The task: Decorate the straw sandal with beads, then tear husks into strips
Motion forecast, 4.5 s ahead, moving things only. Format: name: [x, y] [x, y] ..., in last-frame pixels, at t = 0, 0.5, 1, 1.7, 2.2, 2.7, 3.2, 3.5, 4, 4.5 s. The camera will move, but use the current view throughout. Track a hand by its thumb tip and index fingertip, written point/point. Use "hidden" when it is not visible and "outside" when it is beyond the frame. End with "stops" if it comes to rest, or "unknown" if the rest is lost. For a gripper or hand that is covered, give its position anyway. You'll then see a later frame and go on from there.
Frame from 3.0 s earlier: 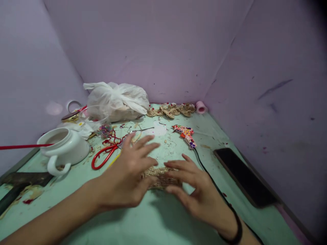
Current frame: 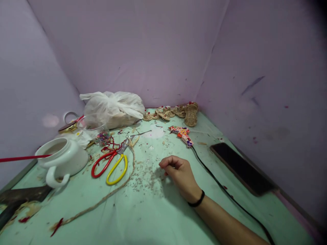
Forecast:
braided straw cord: [119, 190] [119, 190] [119, 190] [81, 210] [131, 216] [131, 222] [133, 222] [129, 221] [127, 221] [123, 220]
right hand: [166, 167]/[162, 166] [166, 170]/[161, 169] [163, 155]/[161, 153] [142, 157]/[146, 155] [140, 167]/[144, 167] [141, 172]/[140, 174] [145, 172]/[141, 174] [145, 167]/[144, 171] [144, 170]/[143, 174] [145, 165]/[144, 168]

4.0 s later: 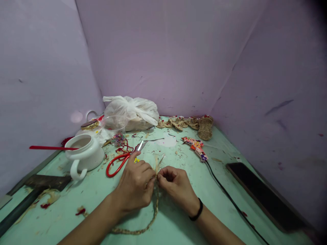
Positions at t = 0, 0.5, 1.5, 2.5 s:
braided straw cord: [148, 227] [145, 225] [137, 220] [149, 225]
left hand: [152, 178]/[155, 181] [151, 175]/[153, 180] [152, 174]/[155, 179] [154, 175]/[153, 170]

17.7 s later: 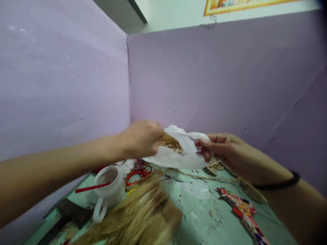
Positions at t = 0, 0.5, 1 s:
white plastic bag: [174, 150] [167, 154] [176, 150]
left hand: [151, 139]/[156, 138] [158, 173]/[160, 179] unknown
right hand: [199, 140]/[206, 154] [202, 143]/[200, 154] [206, 143]/[208, 158]

